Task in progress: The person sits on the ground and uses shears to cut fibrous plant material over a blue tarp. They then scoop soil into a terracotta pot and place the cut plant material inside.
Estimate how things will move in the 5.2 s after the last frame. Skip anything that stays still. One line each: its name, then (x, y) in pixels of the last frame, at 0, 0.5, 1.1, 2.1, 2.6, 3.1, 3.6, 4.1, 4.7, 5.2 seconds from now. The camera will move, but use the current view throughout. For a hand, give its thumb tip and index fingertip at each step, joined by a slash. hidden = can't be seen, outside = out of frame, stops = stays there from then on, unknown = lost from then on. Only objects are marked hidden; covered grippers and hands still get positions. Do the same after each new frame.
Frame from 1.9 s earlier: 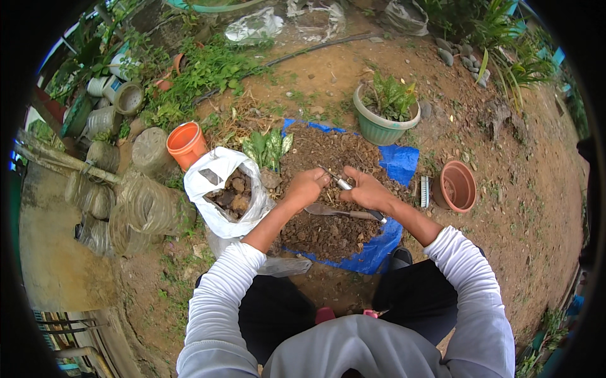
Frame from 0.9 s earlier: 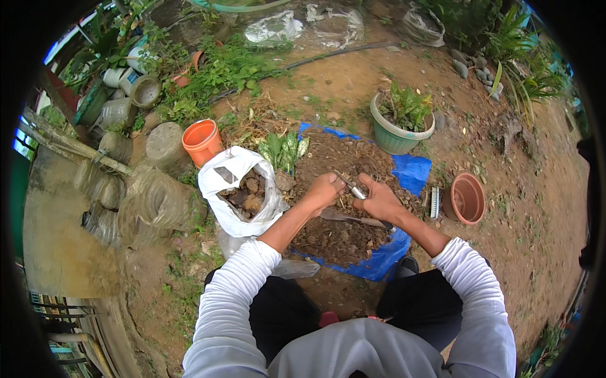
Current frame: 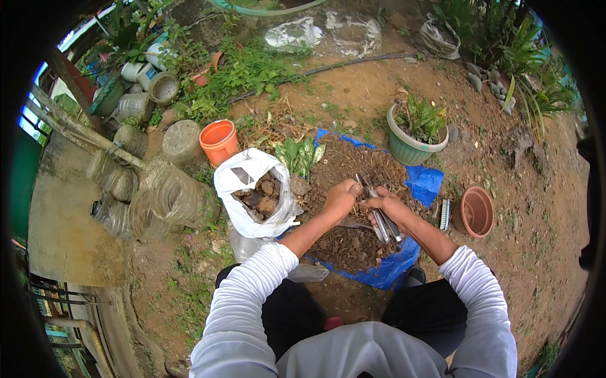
bunch of dry plant fibers: (359, 188) (357, 191) (355, 188) (356, 191) (355, 182) (349, 176) (358, 184) (358, 187) (355, 187) (352, 178)
right hand: (364, 205)/(371, 201) (367, 212)/(374, 195) (367, 209)/(373, 190) (367, 213)/(374, 197) (365, 205)/(371, 196) (364, 200)/(370, 193) (367, 208)/(374, 193) (365, 206)/(370, 198) (367, 212)/(375, 193) (372, 205)/(379, 189)

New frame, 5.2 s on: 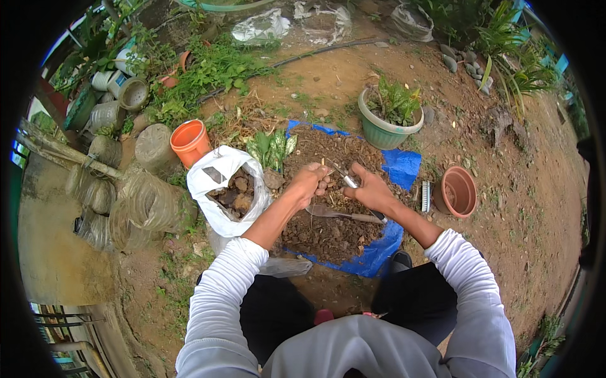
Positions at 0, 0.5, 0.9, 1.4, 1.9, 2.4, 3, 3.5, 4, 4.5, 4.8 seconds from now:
white-handled pruning shears: (349, 181) (347, 184) (348, 184) (348, 188) (345, 188) (345, 188) (346, 187) (340, 190) (344, 188) (349, 182) (348, 180)
bunch of dry plant fibers: (324, 167) (330, 172) (330, 175) (320, 172) (327, 180) (315, 167) (327, 183) (324, 179) (328, 182) hidden hidden
left hand: (326, 168)/(329, 173) (330, 174)/(332, 178) (329, 177)/(327, 182) (319, 173)/(325, 173) (328, 180)/(331, 179) (312, 167)/(312, 165) (329, 177)/(329, 177) (320, 172)/(319, 169) (328, 176)/(327, 175) (326, 168)/(327, 167) (330, 172)/(331, 172)
right hand: (346, 193)/(352, 176) (342, 194)/(349, 179) (336, 192)/(342, 184) (340, 198)/(350, 185) (338, 200)/(346, 184) (331, 192)/(339, 189) (335, 193)/(340, 189) (329, 200)/(339, 187) (339, 200)/(345, 186) (336, 184)/(340, 183) (335, 185)/(340, 182)

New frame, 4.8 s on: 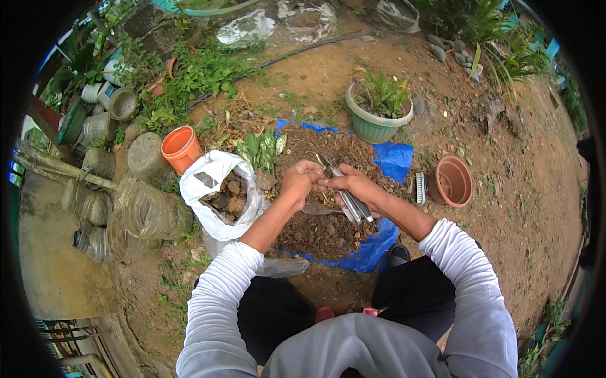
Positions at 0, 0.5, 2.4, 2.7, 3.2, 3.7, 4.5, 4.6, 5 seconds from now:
white-handled pruning shears: (338, 177) (334, 181) (379, 182) stops
wooden-handled garden trowel: (332, 211) hidden (331, 215) (340, 192) (345, 197) (343, 201) (367, 185) (369, 177) (357, 175)
rounded brown dried clump: (265, 180) (265, 180) (265, 180) (282, 182) (267, 239) stops
left hand: (321, 170)/(322, 169) (316, 167)/(317, 171) (271, 192)/(266, 172) (290, 187)/(277, 172) (335, 217)/(317, 189) (328, 207)/(310, 170) (327, 187)/(330, 169) (328, 189)/(330, 173) (341, 193)/(338, 183)
right hand: (326, 183)/(331, 179) (326, 193)/(334, 177) (351, 218)/(350, 211) (358, 197)/(357, 191) (352, 198)/(351, 195) (360, 205)/(356, 200) (380, 194)/(377, 192) (385, 193)/(382, 188) (365, 198)/(370, 186)

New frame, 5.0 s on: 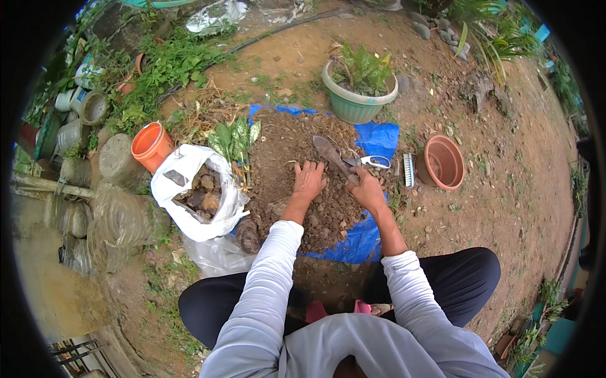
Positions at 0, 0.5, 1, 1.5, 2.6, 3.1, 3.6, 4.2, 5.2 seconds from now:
wooden-handled garden trowel: (338, 161) (345, 161) (342, 173) (357, 190) stops
empty terracotta-colored pot: (441, 163) (441, 163) (441, 163) (441, 163) (380, 141) (315, 131) (292, 141) (301, 150) (286, 158)
pale blue scrub brush: (408, 170) (408, 170) (408, 170) (408, 170) (408, 170) (408, 170) (408, 170) (407, 165) (310, 141)
left hand: (324, 180)/(319, 169) (310, 164)/(305, 159) (307, 162)/(303, 161) (313, 147)/(322, 164) (290, 149)/(304, 164) (287, 154)/(285, 149) (272, 141)/(279, 140) (263, 130)/(271, 135) (282, 141)/(283, 136)
right hand: (349, 185)/(354, 171) (352, 186)/(356, 173) (343, 196)/(345, 177) (393, 166)/(386, 169) (376, 171)/(365, 158) (331, 158)/(349, 136) (306, 178)/(316, 145) (397, 175)/(414, 169) (311, 160)/(313, 133)

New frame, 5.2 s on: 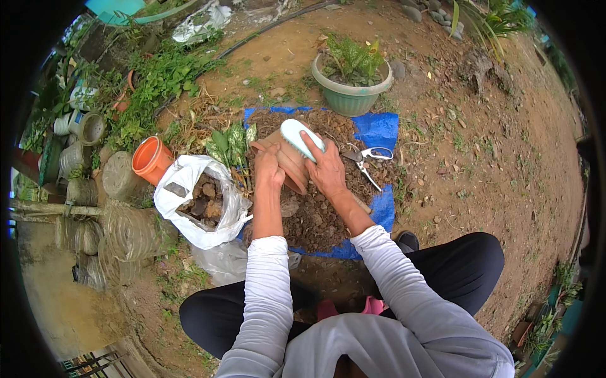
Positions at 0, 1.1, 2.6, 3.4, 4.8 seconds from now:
wooden-handled garden trowel: (360, 202) (360, 202) (360, 202) (323, 186) (236, 177)
empty terracotta-colored pot: (282, 159) (286, 153) (275, 96) stops
pale blue scrub brush: (302, 140) (332, 116) (330, 155) (372, 157) (372, 157)
flat brown dried clump: (289, 205) (289, 205) (289, 205) (279, 205) (269, 159)
left hand: (276, 142)/(277, 136) (278, 152)/(275, 141) (274, 124)/(278, 108) (286, 201)/(277, 191) (254, 143)/(271, 143)
right hand: (307, 159)/(305, 131) (337, 137)/(329, 109) (343, 177)/(342, 148) (340, 191)/(341, 179) (323, 188)/(302, 158)

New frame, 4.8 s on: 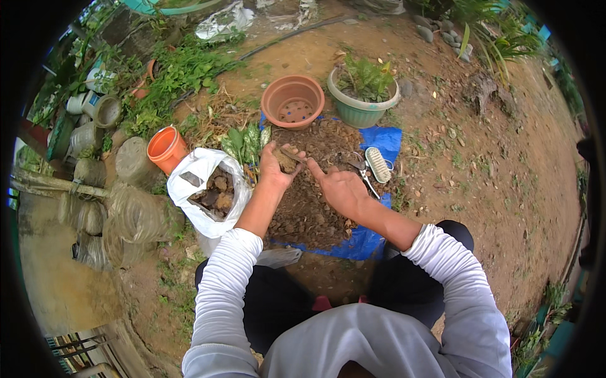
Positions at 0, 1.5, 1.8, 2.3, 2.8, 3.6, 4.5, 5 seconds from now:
wooden-handled garden trowel: (301, 161) (301, 161) (287, 172) (303, 167) (299, 169) (300, 165) (287, 181) (301, 168)
left hand: (270, 145)/(285, 147) (273, 142)/(286, 144) (267, 144)/(281, 145) (278, 148)/(291, 150) (276, 151)/(290, 151) (277, 149)/(291, 149) (264, 152)/(278, 150) (278, 156)/(291, 153)
right hand: (330, 190)/(313, 162) (331, 187)/(314, 158) (316, 197)/(307, 170) (333, 193)/(314, 166) (331, 196)/(310, 167) (329, 193)/(313, 162) (309, 203)/(299, 176) (320, 192)/(312, 166)

